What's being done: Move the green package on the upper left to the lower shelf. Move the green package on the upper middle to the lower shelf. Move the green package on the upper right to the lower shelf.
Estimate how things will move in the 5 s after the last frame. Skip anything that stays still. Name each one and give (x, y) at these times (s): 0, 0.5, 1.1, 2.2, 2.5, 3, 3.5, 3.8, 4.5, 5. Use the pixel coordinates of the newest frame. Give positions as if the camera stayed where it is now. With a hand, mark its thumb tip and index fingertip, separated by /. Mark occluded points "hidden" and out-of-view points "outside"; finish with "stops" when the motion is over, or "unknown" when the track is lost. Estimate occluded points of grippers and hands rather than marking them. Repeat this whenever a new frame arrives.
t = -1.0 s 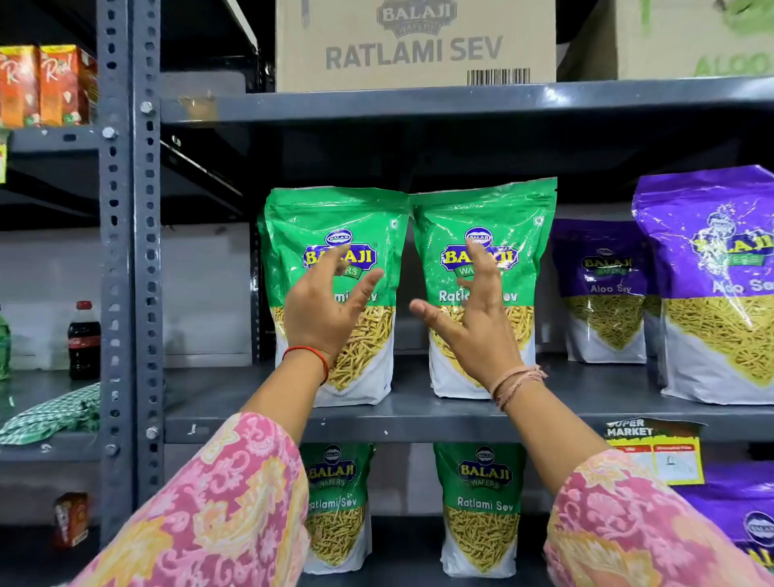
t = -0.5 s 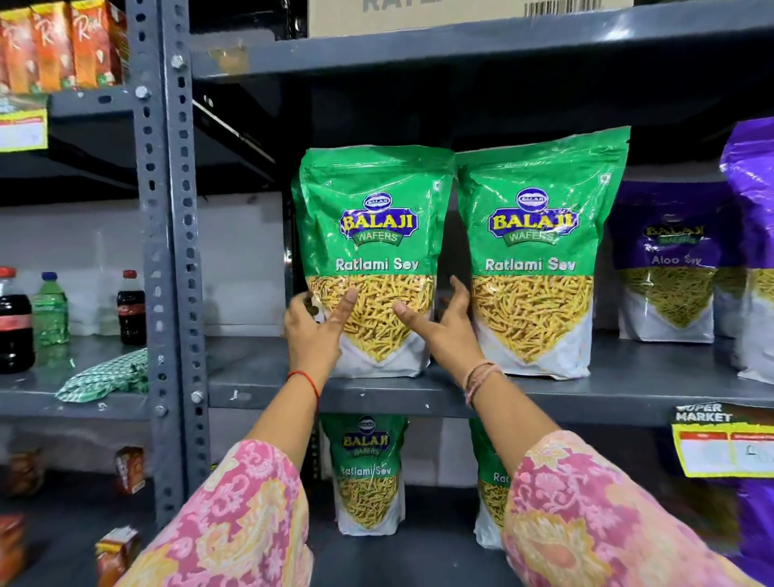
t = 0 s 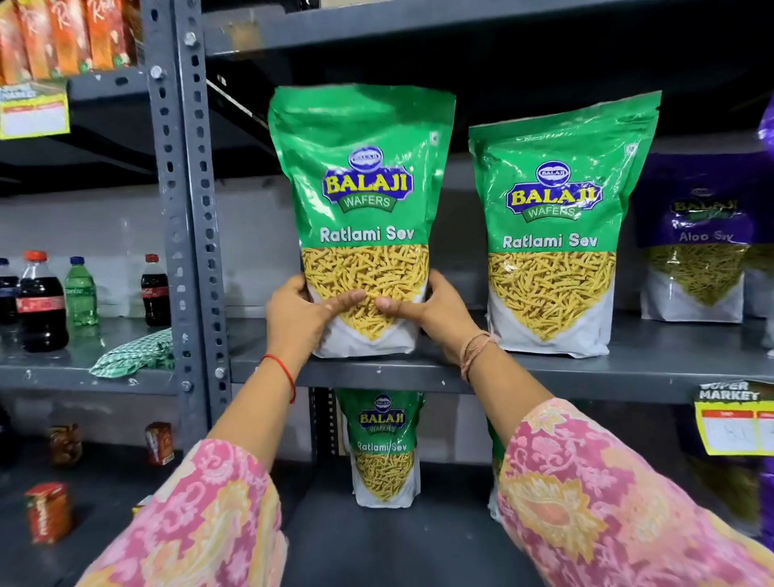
green Balaji Ratlami Sev package: (364, 220) (383, 400) (395, 469) (397, 477) stops
green Balaji Ratlami Sev package: (555, 230) (555, 230) (555, 230) (543, 229) (544, 230) (614, 390) (537, 495) (522, 480) (521, 492) (521, 492)
green Balaji Ratlami Sev package: hidden hidden (354, 246) (354, 246) (354, 246) (354, 246) (354, 246) (354, 246) (354, 246) (370, 235)
left hand: (364, 292)/(333, 287) outside/(340, 541) (398, 541)/(381, 514) (542, 301)/(511, 278) (537, 321)/(513, 294) (579, 584)/(518, 495) outside/(489, 537) (508, 586)/(482, 529) (353, 282)/(324, 264) (351, 307)/(346, 287)
right hand: (376, 308)/(396, 277) outside/(439, 461) (406, 554)/(421, 501) (568, 305)/(607, 281) (566, 310)/(592, 317) outside/(647, 555) outside outside/(549, 562) (395, 280)/(435, 244) (378, 299)/(388, 287)

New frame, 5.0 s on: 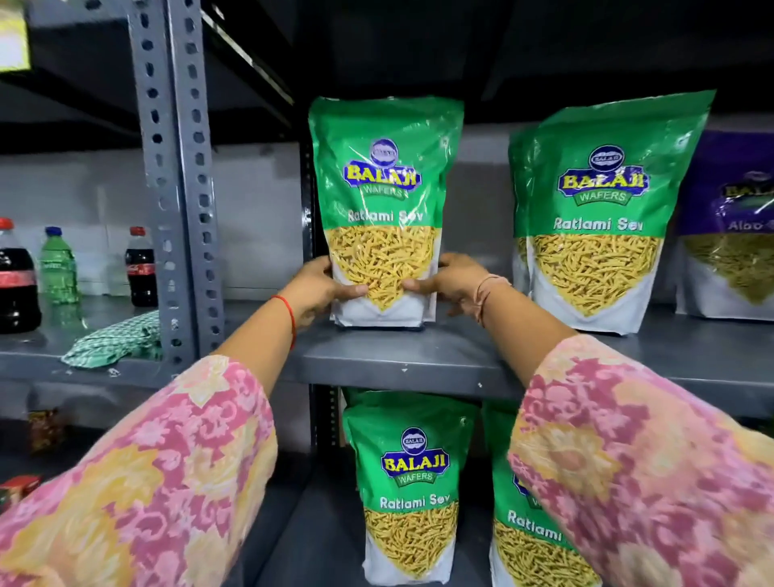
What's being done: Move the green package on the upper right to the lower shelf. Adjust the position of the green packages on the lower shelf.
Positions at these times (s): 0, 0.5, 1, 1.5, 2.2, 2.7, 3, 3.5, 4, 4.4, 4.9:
green Balaji Ratlami Sev package: (411, 487) (411, 487) (411, 487) (411, 487) (411, 487) (411, 487) (407, 474) (384, 473) (368, 498) (364, 506) (364, 506)
green Balaji Ratlami Sev package: (522, 508) (522, 508) (522, 508) (522, 508) (522, 508) (522, 508) (522, 508) (522, 508) (522, 508) (522, 508) (559, 479)
green Balaji Ratlami Sev package: (385, 213) (374, 206) (361, 225) (361, 225) (361, 225) (361, 225) (361, 225) hidden hidden hidden hidden
green Balaji Ratlami Sev package: (605, 214) (605, 214) (605, 214) (592, 222) (662, 203) (636, 301) (636, 301) hidden hidden hidden hidden
left hand: (366, 293)/(359, 270) (342, 311)/(341, 281) (512, 233)/(486, 217) (573, 291)/(553, 270) (651, 310)/(590, 252) (457, 455)/(429, 449) (403, 561)/(354, 514) (362, 574)/(358, 522) outside/(337, 560) outside outside/(518, 550)
right hand: (398, 284)/(409, 272) (384, 301)/(421, 273) (554, 264)/(630, 207) (602, 290)/(604, 274) (683, 303)/(684, 286) (519, 529)/(533, 491) (431, 579)/(465, 530) (393, 586)/(414, 543) outside/(404, 567) outside outside/(577, 555)

